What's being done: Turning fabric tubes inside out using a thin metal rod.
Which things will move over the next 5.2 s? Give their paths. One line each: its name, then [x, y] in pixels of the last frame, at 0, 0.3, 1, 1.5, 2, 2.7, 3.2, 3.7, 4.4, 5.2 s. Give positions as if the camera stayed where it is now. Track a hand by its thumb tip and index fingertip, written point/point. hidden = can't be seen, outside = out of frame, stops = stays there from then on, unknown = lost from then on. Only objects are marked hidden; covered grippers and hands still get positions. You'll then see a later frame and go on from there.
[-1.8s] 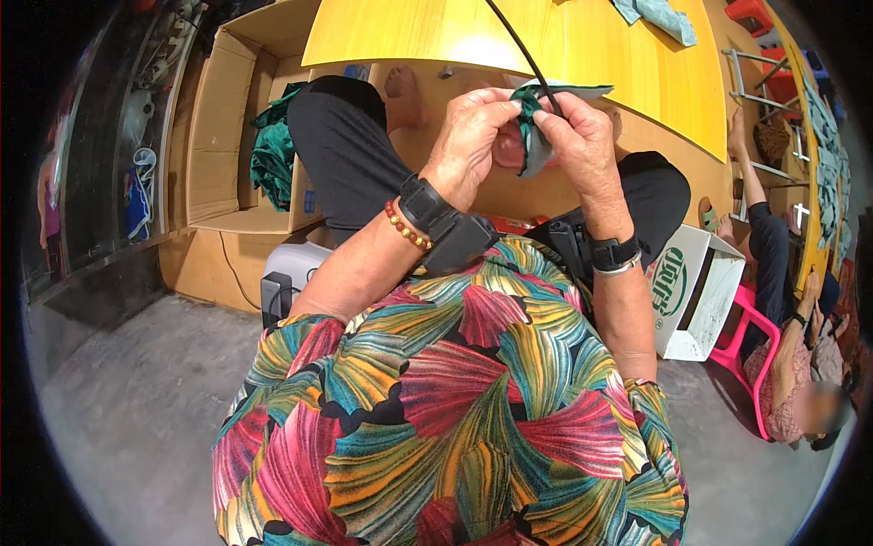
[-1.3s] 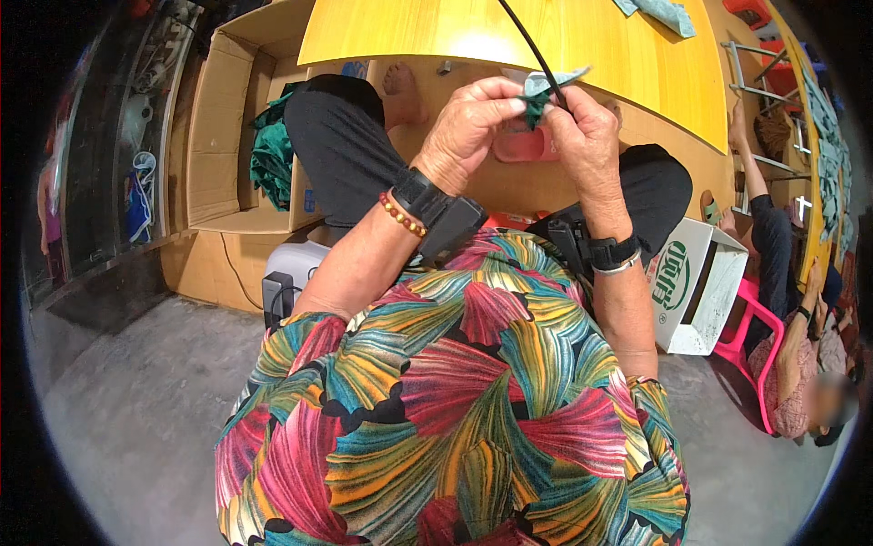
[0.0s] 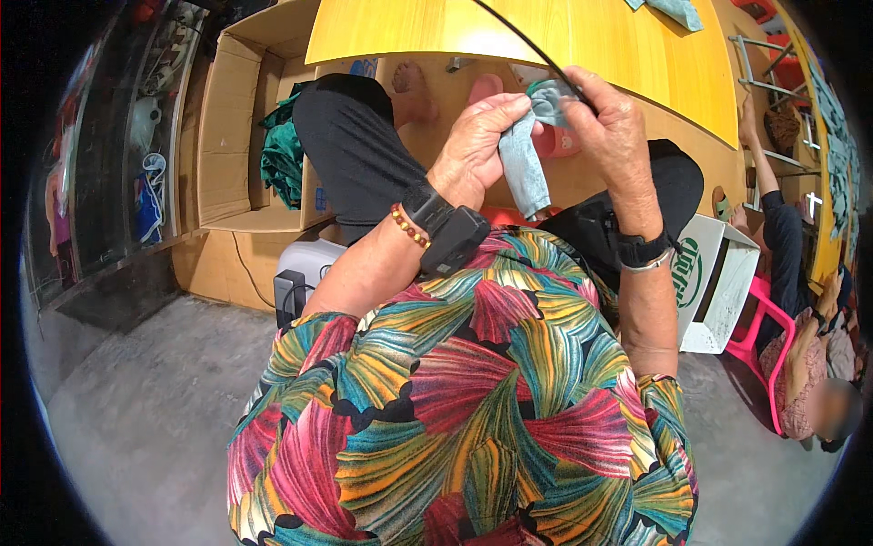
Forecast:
green and pale blue fabric tube: [532, 126] [516, 100] [516, 98] [526, 121] [511, 105] [540, 88] [527, 99] [506, 89] [507, 98] [473, 79]
thin black metal rod: [543, 55] [556, 100] [581, 124] [565, 124] [529, 128] [576, 173] [546, 119] [552, 111] [560, 115] [543, 122]
left hand: [520, 101]/[526, 99] [492, 82]/[503, 85] [484, 72]/[498, 77] [517, 89]/[519, 88] [471, 60]/[495, 62] [510, 74]/[520, 56] [512, 43]/[524, 50] [474, 33]/[498, 40] [491, 45]/[502, 56] [441, 42]/[474, 53]
right hand: [565, 101]/[564, 78] [605, 140]/[605, 137] [619, 154]/[626, 157] [600, 146]/[614, 153] [555, 147]/[549, 176] [574, 138]/[559, 168] [569, 144]/[560, 175] [592, 153]/[600, 171] [594, 144]/[605, 159] [589, 167]/[599, 185]

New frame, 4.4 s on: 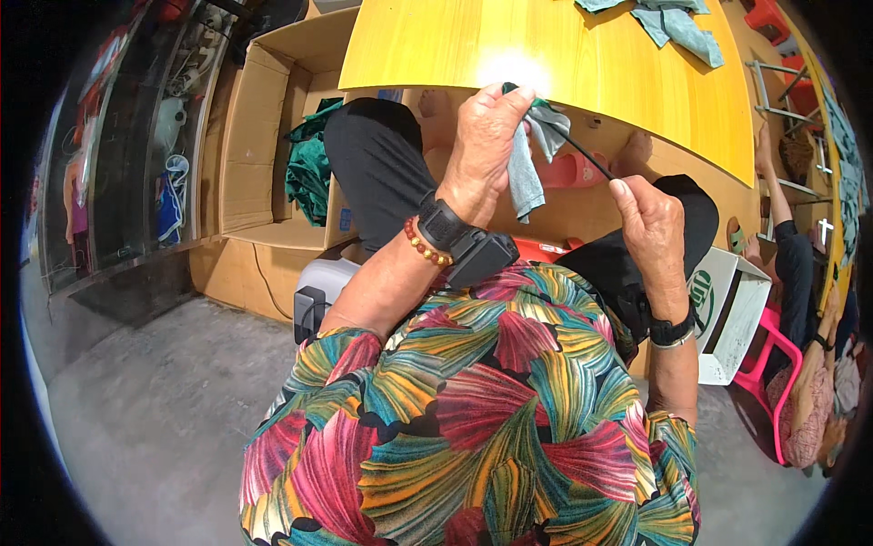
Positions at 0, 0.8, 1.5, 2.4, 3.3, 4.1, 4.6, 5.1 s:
green and pale blue fabric tube: [535, 136] [503, 116] [543, 136] [535, 116] [531, 94] [529, 85] [520, 87] [515, 100]
thin black metal rod: [584, 153] [567, 159] [570, 163] [551, 152] [554, 147] [558, 139] [554, 143] [557, 156]
left hand: [522, 83]/[531, 93] [473, 77]/[504, 89] [531, 98]/[545, 106] [543, 80]/[562, 106] [544, 110]/[560, 120] [530, 100]/[554, 112] [529, 105]/[553, 121] [548, 131]/[551, 141]
right hand: [615, 183]/[625, 198] [610, 206]/[618, 223] [587, 189]/[592, 208] [569, 177]/[558, 209] [571, 152]/[556, 183] [578, 165]/[568, 193] [575, 161]/[566, 189] [577, 173]/[574, 202]

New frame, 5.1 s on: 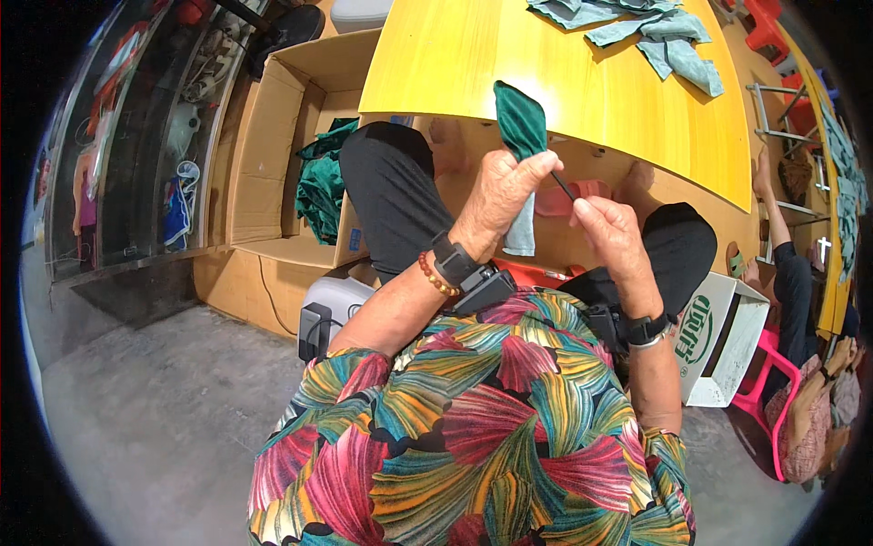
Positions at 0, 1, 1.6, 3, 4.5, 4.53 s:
green and pale blue fabric tube: [522, 130] [542, 147] [550, 133] [536, 154] stops
thin black metal rod: [561, 184] [573, 187] [580, 192] [584, 195] [592, 196] [592, 197]
left hand: [553, 160]/[555, 170] [557, 173]/[566, 179] [556, 151]/[563, 153] [538, 126]/[546, 112] [528, 114]/[548, 95] [533, 112]/[551, 100]
right hand: [580, 201]/[576, 228] [584, 198]/[577, 226] [589, 202]/[575, 230] [592, 209]/[584, 232] stops

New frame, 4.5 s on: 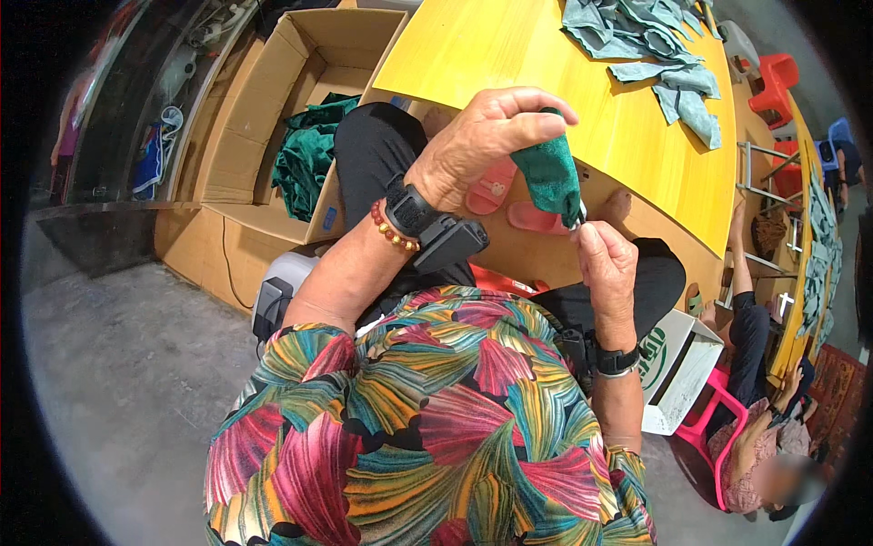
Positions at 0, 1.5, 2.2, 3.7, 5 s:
green and pale blue fabric tube: [550, 169] [561, 159] [571, 170] stops
left hand: [558, 126]/[571, 120] [565, 109]/[566, 100] [574, 111]/[576, 133] [584, 147]/[582, 132] [573, 146]/[569, 160]

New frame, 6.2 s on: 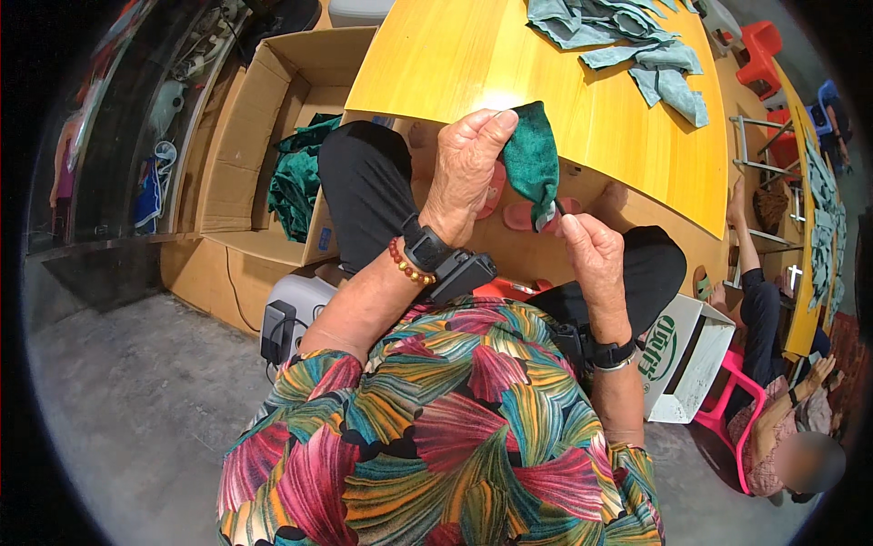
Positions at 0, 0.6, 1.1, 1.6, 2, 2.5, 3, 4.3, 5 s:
green and pale blue fabric tube: [533, 161] [531, 160] [538, 167] [539, 176] [549, 147] [534, 158] [485, 125] [529, 141] [527, 125]
thin black metal rod: [559, 207] [563, 211] [573, 213] [556, 210] [572, 202] [564, 217] [548, 187] [572, 168] [569, 190]
left hand: [514, 118]/[527, 122] [504, 123]/[513, 127] [518, 146]/[524, 131] [534, 107]/[541, 131] [549, 192]/[554, 173] [545, 194]/[559, 165] [506, 131]/[502, 136] [523, 124]/[532, 128] [525, 118]/[536, 118]
right hand: [566, 220]/[559, 235] [569, 224]/[562, 240] [575, 222]/[561, 245] [564, 214]/[551, 241] [578, 202]/[561, 227] [575, 209]/[556, 232] [580, 232]/[567, 251] [592, 228]/[584, 226] [596, 241]/[594, 237]

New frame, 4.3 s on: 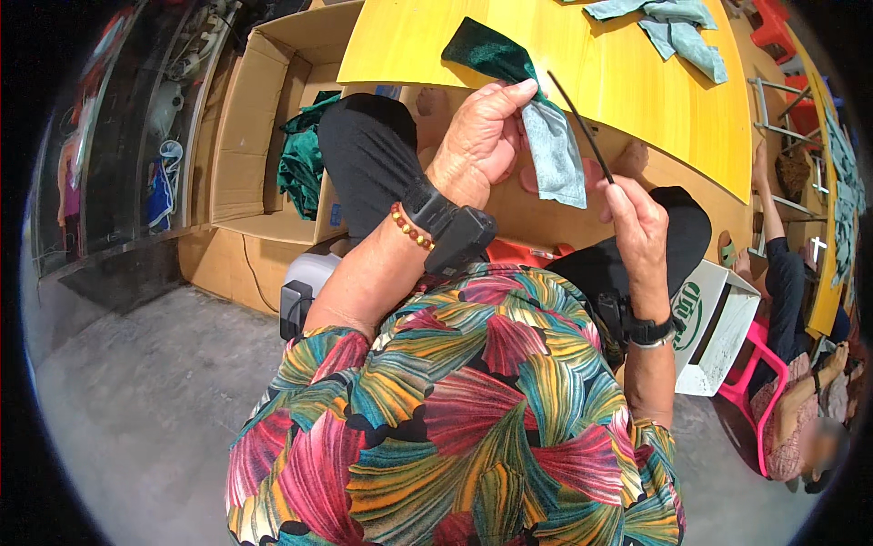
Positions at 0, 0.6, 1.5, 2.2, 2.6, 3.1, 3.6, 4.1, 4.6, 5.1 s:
green and pale blue fabric tube: [532, 98] [529, 82] [507, 70] [512, 66] [516, 65] [516, 83] [586, 126] [563, 132] [551, 130] [550, 135]
thin black metal rod: [582, 126] [581, 149] [605, 151] [617, 154] [610, 149] [597, 145] [601, 158] [586, 198] [606, 190] [620, 198]
left hand: [524, 82]/[535, 85] [525, 75]/[537, 74] [533, 72]/[538, 85] [551, 80]/[558, 98] [548, 68]/[558, 84] [548, 144]/[553, 149] [563, 100]/[572, 88] [562, 101]/[569, 105] [539, 101]/[556, 110] [535, 107]/[551, 109]
right hand: [608, 188]/[599, 187] [613, 202]/[611, 198] [616, 186]/[604, 190] [621, 178]/[610, 183] [614, 162]/[597, 172] [607, 181]/[594, 188] [618, 198]/[605, 203] [590, 202]/[573, 218] [610, 201]/[603, 202] [627, 215]/[626, 214]

